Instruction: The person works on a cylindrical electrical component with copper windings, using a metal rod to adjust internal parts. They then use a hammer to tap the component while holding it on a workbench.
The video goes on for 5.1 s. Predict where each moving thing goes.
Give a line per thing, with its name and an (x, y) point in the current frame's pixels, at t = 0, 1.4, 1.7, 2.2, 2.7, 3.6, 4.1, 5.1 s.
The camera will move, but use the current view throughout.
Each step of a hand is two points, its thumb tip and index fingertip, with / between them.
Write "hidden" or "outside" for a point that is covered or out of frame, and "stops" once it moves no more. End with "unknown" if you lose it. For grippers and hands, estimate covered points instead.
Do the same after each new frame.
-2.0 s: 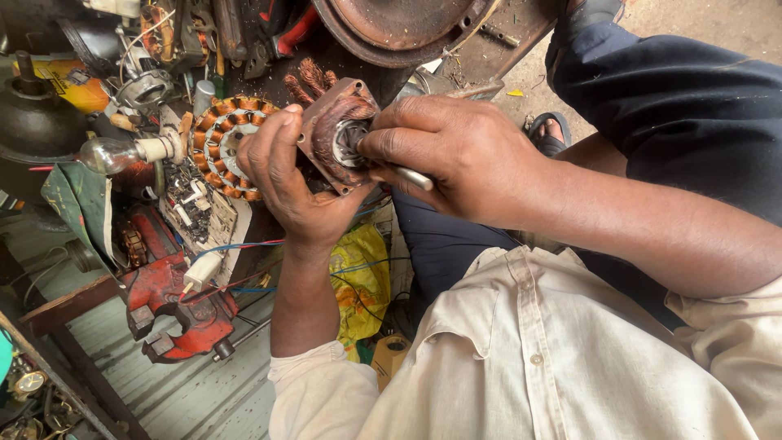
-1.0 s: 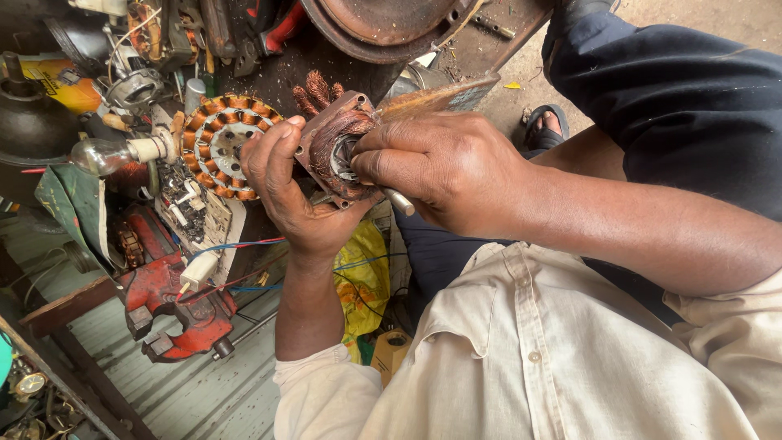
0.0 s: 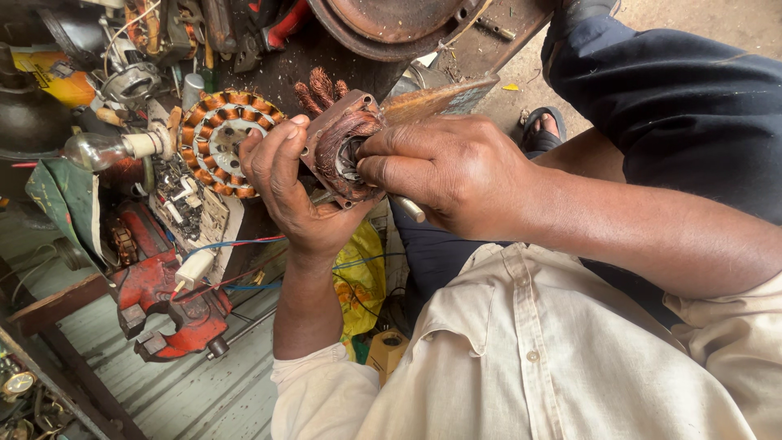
copper-wound motor with metal shaft: (345, 148) (324, 106) (319, 113) (307, 111) (312, 97) (292, 83) (305, 98) (305, 98)
left hand: (399, 183)/(301, 135) (332, 150)/(298, 44) (377, 134)/(289, 58) (377, 123)/(282, 88) (395, 99)/(294, 79) (396, 108)/(302, 73) (188, 137)/(186, 153) (159, 106)/(177, 113)
right hand: (399, 197)/(367, 168) (387, 162)/(364, 127) (382, 169)/(353, 132) (401, 159)/(388, 110) (401, 151)/(403, 90) (467, 163)/(481, 97) (476, 177)/(489, 108) (519, 150)/(536, 90)

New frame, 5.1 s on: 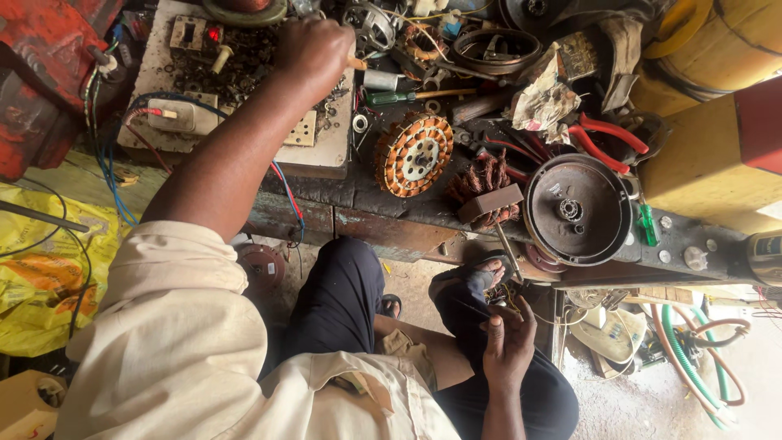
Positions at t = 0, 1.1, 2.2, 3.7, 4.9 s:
left hand: (334, 34)/(333, 52) (426, 285)/(436, 275) (440, 312)/(447, 316) (480, 254)/(489, 203) (491, 236)/(496, 195)
right hand: (495, 317)/(518, 299) (419, 316)/(446, 287) (453, 334)/(469, 314) (491, 290)/(497, 280) (442, 309)/(449, 296)

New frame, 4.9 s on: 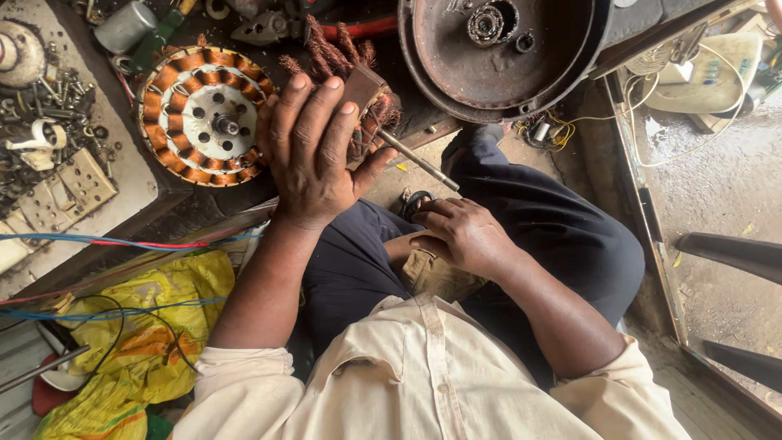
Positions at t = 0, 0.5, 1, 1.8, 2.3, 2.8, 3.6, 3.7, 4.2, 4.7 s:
copper-wound motor with metal shaft: (356, 104) (357, 100) (362, 109) (369, 118) (363, 128) (359, 122) (361, 110) (359, 110) (358, 102) (354, 96)
left hand: (395, 154)/(352, 104) (390, 152)/(346, 104) (393, 154)/(352, 110) (396, 152)/(355, 108) (391, 156)/(350, 111) (398, 162)/(353, 113) (395, 153)/(353, 108) (393, 154)/(351, 110) (390, 147)/(349, 108) (379, 136)/(343, 97)
right hand: (415, 246)/(419, 222) (417, 250)/(423, 227) (415, 252)/(420, 227) (413, 245)/(419, 222) (414, 268)/(419, 246) (417, 276)/(424, 257) (415, 272)/(424, 250) (415, 273)/(423, 251) (412, 269)/(418, 246) (411, 268)/(417, 244)

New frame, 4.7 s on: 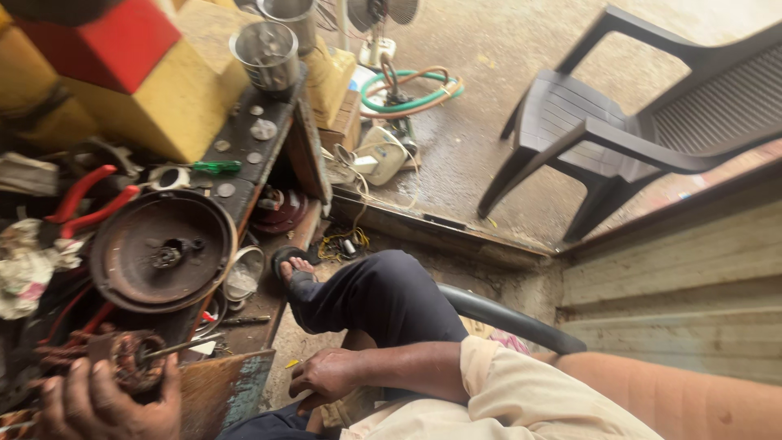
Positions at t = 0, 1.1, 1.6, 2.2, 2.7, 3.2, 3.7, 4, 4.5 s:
copper-wound motor with metal shaft: (112, 358) (114, 359) (120, 358) (109, 366) (219, 385) (335, 325) (422, 268) (427, 242) (432, 247)
left hand: (164, 361)/(102, 366) (173, 367)/(109, 370) (177, 360)/(113, 363) (178, 416)/(98, 433) (196, 408)/(214, 370) (313, 326)/(328, 308) (410, 264)/(413, 255) (418, 236)/(427, 237) (428, 243)/(430, 242)
right hand: (302, 417)/(296, 397) (302, 422)/(295, 399) (269, 400)/(263, 371) (189, 344)/(197, 360) (297, 376)/(296, 391) (385, 370)/(370, 370) (428, 296)/(421, 303) (430, 257)/(427, 261) (437, 256)/(432, 262)

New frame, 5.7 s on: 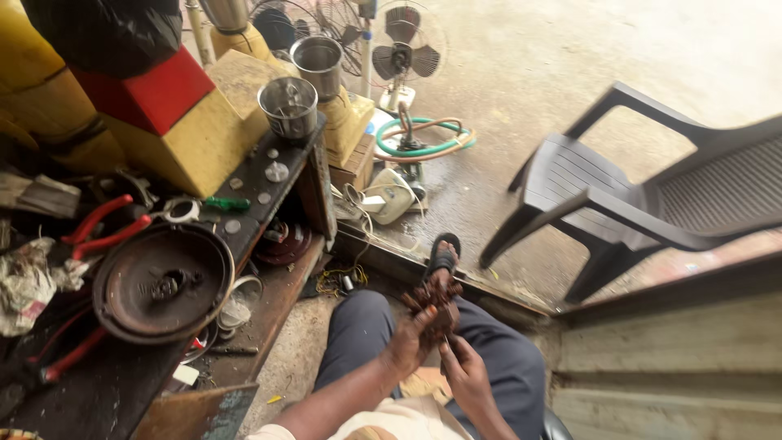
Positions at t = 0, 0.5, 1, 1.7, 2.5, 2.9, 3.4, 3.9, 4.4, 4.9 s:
copper-wound motor with metal shaft: (439, 313) (426, 336) (402, 340) (379, 330) (388, 334) (386, 336) (391, 333) (395, 332) stops
left hand: (431, 309)/(444, 306) (414, 333)/(425, 324) (388, 343)/(402, 331) (364, 326)/(382, 325) (377, 329)/(390, 324) (379, 328)/(389, 323) (384, 327)/(392, 323) (387, 325)/(399, 321) stops
right hand: (443, 346)/(436, 343) (434, 370)/(426, 368) (414, 372)/(408, 379) (385, 356)/(380, 361) (394, 360)/(390, 372) (398, 360)/(392, 372) (400, 358)/(395, 372) (404, 359)/(400, 373) (408, 358)/(408, 358) (411, 360)/(403, 369)

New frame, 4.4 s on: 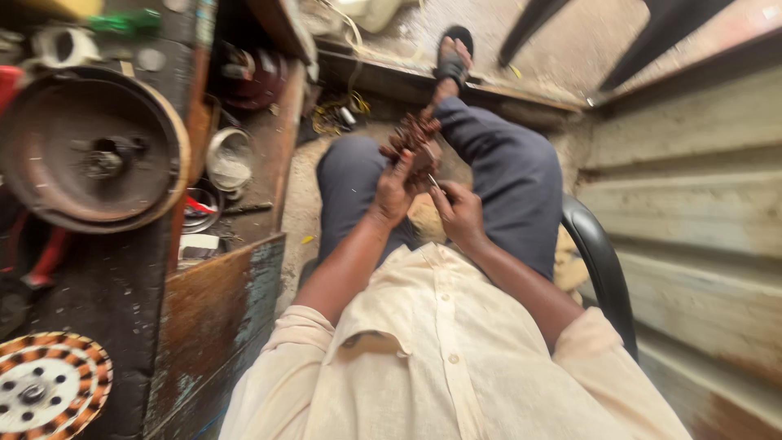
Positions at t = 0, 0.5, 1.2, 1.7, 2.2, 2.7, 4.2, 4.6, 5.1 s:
left hand: (406, 150)/(424, 146) (407, 151)/(423, 144) (406, 151)/(422, 146) (407, 152)/(423, 147) (409, 153)/(425, 149) (425, 158)/(437, 160) (417, 153)/(426, 149) (427, 157)/(437, 156) (430, 156)/(441, 150)

